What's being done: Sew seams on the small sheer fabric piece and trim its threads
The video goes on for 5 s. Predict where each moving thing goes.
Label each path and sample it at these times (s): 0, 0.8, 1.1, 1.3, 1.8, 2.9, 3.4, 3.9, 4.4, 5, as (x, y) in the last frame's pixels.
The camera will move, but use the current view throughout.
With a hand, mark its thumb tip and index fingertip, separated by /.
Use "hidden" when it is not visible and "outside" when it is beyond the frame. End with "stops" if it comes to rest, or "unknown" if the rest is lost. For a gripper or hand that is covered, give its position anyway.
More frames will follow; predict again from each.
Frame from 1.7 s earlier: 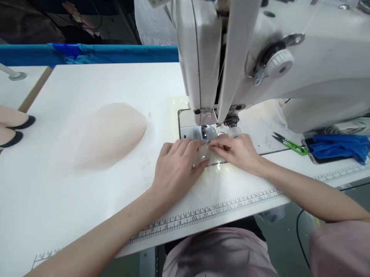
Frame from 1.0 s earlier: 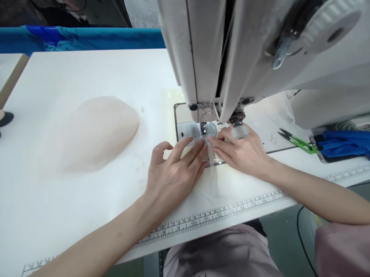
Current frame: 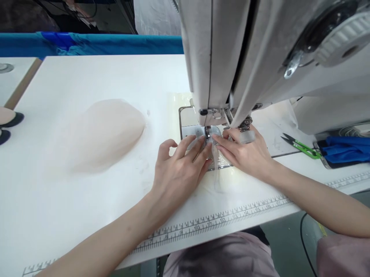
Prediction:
small sheer fabric piece: (214, 158) (216, 162) (220, 165) (221, 160) (218, 146) (213, 157) (211, 147) (212, 142) (212, 153) (210, 147)
left hand: (207, 157)/(213, 145) (201, 176)/(200, 178) (214, 179)/(212, 167) (210, 167)/(207, 175) (213, 151)/(199, 164) (205, 168)/(216, 157) (203, 152)/(213, 144) (207, 142)/(208, 146) (209, 159)/(213, 156) (205, 158)/(214, 151)
right hand: (220, 146)/(220, 143) (235, 173)/(236, 180) (238, 160)/(236, 168) (230, 169)/(230, 166) (234, 142)/(220, 141) (226, 161)/(220, 164) (222, 146)/(216, 148) (223, 137)/(217, 140) (222, 153)/(216, 157) (224, 150)/(215, 153)

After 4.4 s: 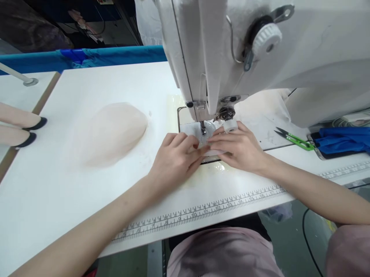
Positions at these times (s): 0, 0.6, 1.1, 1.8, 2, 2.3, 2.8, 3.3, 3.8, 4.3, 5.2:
small sheer fabric piece: (206, 146) (205, 141) (204, 138) (204, 136) (204, 135) (204, 135) (201, 136) (204, 141) (206, 140) (206, 140) (207, 146)
left hand: (203, 152)/(208, 149) (200, 151)/(208, 144) (198, 146)/(205, 141) (199, 143)/(204, 138) (199, 142)/(204, 135) (199, 142)/(203, 135) (197, 145)/(191, 144) (199, 147)/(206, 139) (204, 153)/(206, 140) (205, 152)/(207, 140) (201, 158)/(207, 147)
right hand: (215, 146)/(211, 150) (217, 143)/(210, 147) (215, 143)/(208, 145) (215, 140)/(209, 142) (215, 138)/(211, 140) (217, 137)/(212, 139) (222, 140)/(207, 138) (216, 141)/(208, 144) (214, 142)/(213, 142) (214, 142)/(211, 140) (217, 152)/(212, 156)

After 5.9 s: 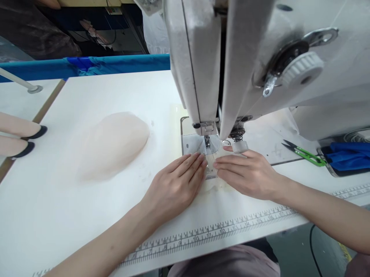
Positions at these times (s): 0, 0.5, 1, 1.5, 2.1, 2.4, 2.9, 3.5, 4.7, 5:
small sheer fabric piece: (210, 159) (209, 156) (207, 154) (209, 155) (207, 154) (207, 152) (208, 146) (202, 173) (213, 196) (218, 194)
left hand: (203, 177)/(207, 164) (202, 170)/(207, 157) (196, 165)/(203, 152) (204, 171)/(208, 158) (207, 174)/(208, 156) (208, 171)/(208, 154) (207, 164)/(206, 144) (213, 196)/(208, 188) (209, 167)/(206, 170) (218, 182)/(205, 175)
right hand: (221, 170)/(220, 176) (223, 164)/(220, 171) (220, 162)/(217, 167) (222, 158)/(215, 162) (227, 155)/(212, 156) (226, 155)/(212, 154) (227, 150)/(218, 153) (217, 180)/(208, 183) (214, 174)/(212, 172) (211, 175)/(213, 174)

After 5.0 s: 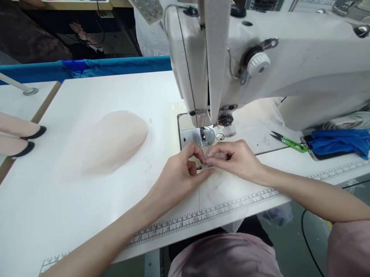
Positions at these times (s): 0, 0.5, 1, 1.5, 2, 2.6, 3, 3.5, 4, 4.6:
small sheer fabric piece: (213, 177) (208, 172) (208, 168) (207, 168) (208, 167) (207, 167) (209, 167) (209, 169) (214, 180) (209, 158)
left hand: (212, 167)/(201, 162) (200, 161)/(201, 162) (199, 160)/(201, 163) (200, 161)/(205, 159) (200, 161)/(205, 162) (200, 161)/(204, 163) (200, 163)/(203, 163) (203, 164)/(207, 161) (209, 175)/(213, 178) (203, 162)/(208, 160)
right hand: (206, 162)/(208, 162) (214, 159)/(209, 159) (217, 161)/(208, 158) (215, 161)/(209, 159) (214, 161)/(211, 158) (214, 162)/(209, 162) (215, 161)/(209, 159) (219, 170)/(217, 171) (223, 180)/(221, 182) (208, 148)/(206, 151)

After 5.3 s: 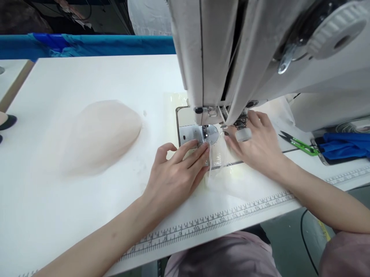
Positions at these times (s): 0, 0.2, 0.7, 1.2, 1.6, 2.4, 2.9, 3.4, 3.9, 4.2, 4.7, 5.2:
small sheer fabric piece: (212, 158) (212, 158) (212, 153) (212, 151) (211, 148) (210, 145) (213, 155) (213, 144) (213, 150) (211, 149) (209, 146) (208, 143)
left hand: (206, 163)/(216, 154) (205, 161)/(215, 154) (205, 162)/(214, 150) (206, 162)/(214, 149) (207, 161)/(210, 147) (208, 158)/(209, 144) (206, 164)/(212, 150) (207, 144)/(211, 148) (207, 152)/(213, 153) (205, 163)/(215, 153) (204, 157)/(213, 147) (205, 161)/(210, 149)
right hand: (229, 135)/(227, 129) (220, 150)/(218, 141) (219, 148)/(219, 142) (224, 147)/(215, 142) (223, 145)/(217, 142) (221, 144)/(216, 139) (221, 165)/(221, 159) (221, 147)/(215, 145) (219, 151)/(216, 152) (224, 153)/(218, 158) (221, 148)/(215, 152) (215, 154)/(212, 145)

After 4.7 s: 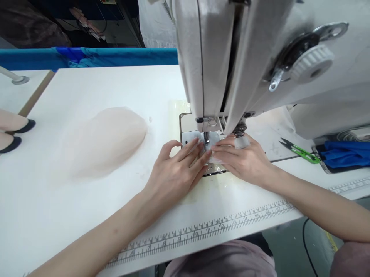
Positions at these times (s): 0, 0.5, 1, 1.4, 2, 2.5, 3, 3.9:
small sheer fabric piece: (210, 152) (209, 149) (208, 145) (208, 143) (210, 142) (202, 152) (209, 148) (209, 149)
left hand: (205, 162)/(214, 152) (206, 166)/(211, 154) (205, 163)/(210, 151) (206, 160)/(210, 148) (213, 173)/(216, 152) (188, 149)/(189, 138) (210, 168)/(210, 153) (213, 171)/(215, 152)
right hand: (221, 154)/(216, 158) (216, 159)/(213, 151) (216, 157)/(213, 152) (215, 153)/(219, 153) (225, 143)/(222, 141) (232, 153)/(214, 152) (229, 154)/(216, 155) (229, 150)/(217, 149)

